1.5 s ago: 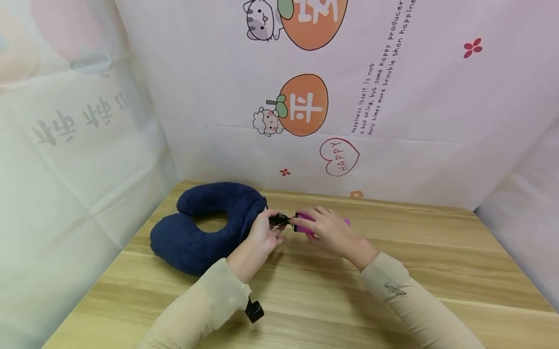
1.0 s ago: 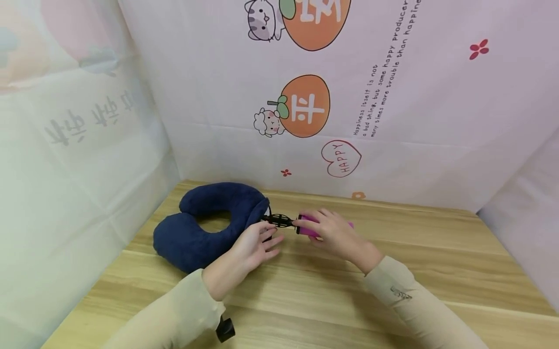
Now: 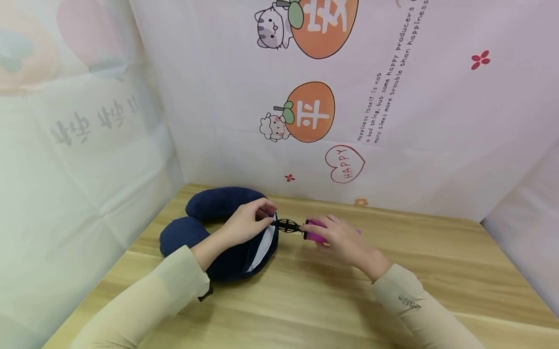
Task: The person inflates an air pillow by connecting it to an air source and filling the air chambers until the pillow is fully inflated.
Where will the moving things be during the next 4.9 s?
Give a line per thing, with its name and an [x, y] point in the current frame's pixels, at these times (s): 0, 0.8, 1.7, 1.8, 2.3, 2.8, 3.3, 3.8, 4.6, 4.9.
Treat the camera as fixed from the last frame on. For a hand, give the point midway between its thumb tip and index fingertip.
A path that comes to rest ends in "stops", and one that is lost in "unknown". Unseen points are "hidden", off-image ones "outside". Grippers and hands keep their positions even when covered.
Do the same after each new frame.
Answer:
pink hand air pump with black nozzle: [324, 231] [325, 232] [327, 226] [328, 226] [328, 222] [327, 222] [327, 228] [329, 217] [331, 206] [344, 206]
left hand: [281, 215] [275, 221] [272, 220] [272, 220] [272, 220] [273, 221] [273, 221] [274, 221] [275, 220] [270, 220]
right hand: [313, 236] [315, 236] [317, 230] [317, 229] [319, 226] [315, 225] [313, 233] [316, 225] [322, 217] [330, 212]

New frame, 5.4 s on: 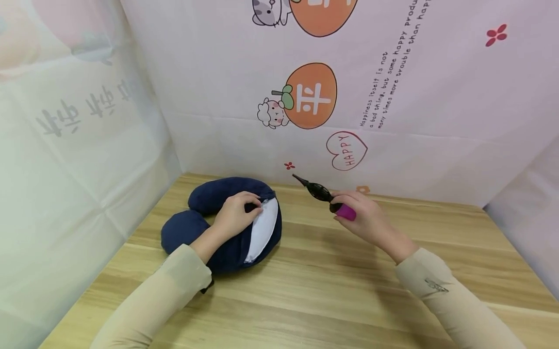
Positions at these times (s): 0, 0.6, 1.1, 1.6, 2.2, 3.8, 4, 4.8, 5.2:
pink hand air pump with black nozzle: [346, 210] [373, 220] [410, 224] [431, 234] [439, 248] stops
right hand: [340, 211] [365, 205] [399, 205] [419, 214] [426, 227] [428, 227] [430, 220] [381, 188] [332, 194]

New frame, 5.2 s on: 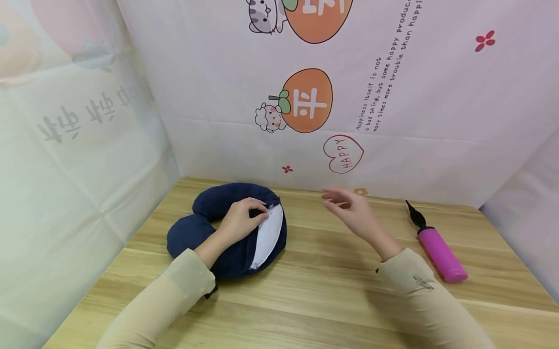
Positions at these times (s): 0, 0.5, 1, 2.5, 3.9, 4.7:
navy blue U-shaped inflatable neck pillow: [240, 230] [251, 231] [261, 231] stops
left hand: [273, 213] [284, 215] [294, 216] [291, 218] stops
right hand: [329, 196] [299, 204] [299, 205] [292, 217] stops

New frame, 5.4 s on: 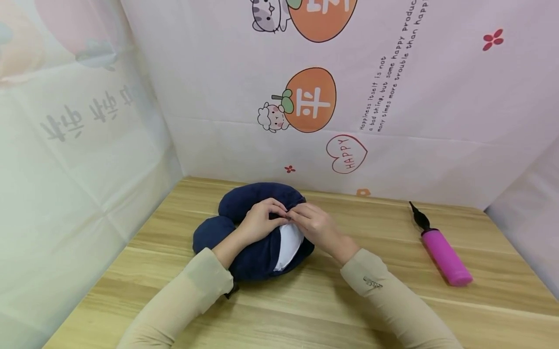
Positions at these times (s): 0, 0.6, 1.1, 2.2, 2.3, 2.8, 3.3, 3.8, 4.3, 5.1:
navy blue U-shaped inflatable neck pillow: [266, 232] [267, 233] [267, 233] [267, 230] [267, 230] [270, 228] [272, 228] [273, 226] [273, 227] [273, 222]
right hand: [296, 217] [299, 223] [302, 225] [316, 215] [316, 209] [306, 208] [308, 208] [312, 213] [314, 221] [314, 227]

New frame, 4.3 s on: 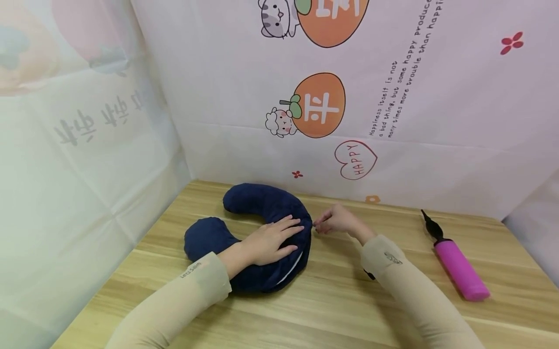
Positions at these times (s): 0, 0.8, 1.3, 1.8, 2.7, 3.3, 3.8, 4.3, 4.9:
navy blue U-shaped inflatable neck pillow: [279, 233] [280, 228] [282, 223] [284, 224] [290, 223] [291, 221] [296, 217] stops
right hand: [321, 227] [321, 234] [321, 238] [326, 237] [324, 257] [330, 254] [343, 240] [337, 258] [334, 269]

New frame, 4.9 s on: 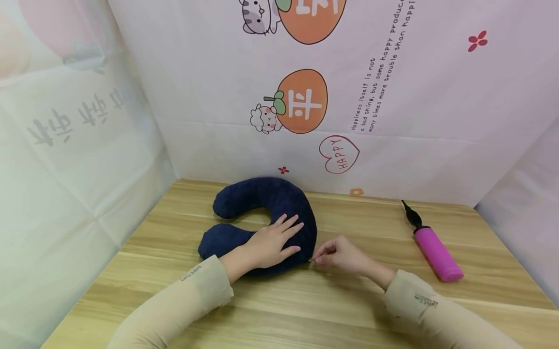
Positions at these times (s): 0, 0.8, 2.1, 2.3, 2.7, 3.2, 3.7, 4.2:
navy blue U-shaped inflatable neck pillow: [283, 212] [291, 211] [292, 210] [293, 215] [297, 216] [297, 213] [297, 211] [300, 208]
left hand: [307, 236] [309, 244] [323, 237] [321, 232] [279, 206] [266, 203] [268, 210] [285, 226]
right hand: [321, 260] [338, 255] [333, 239] [333, 239] [327, 233] [293, 242] [314, 244] [337, 225]

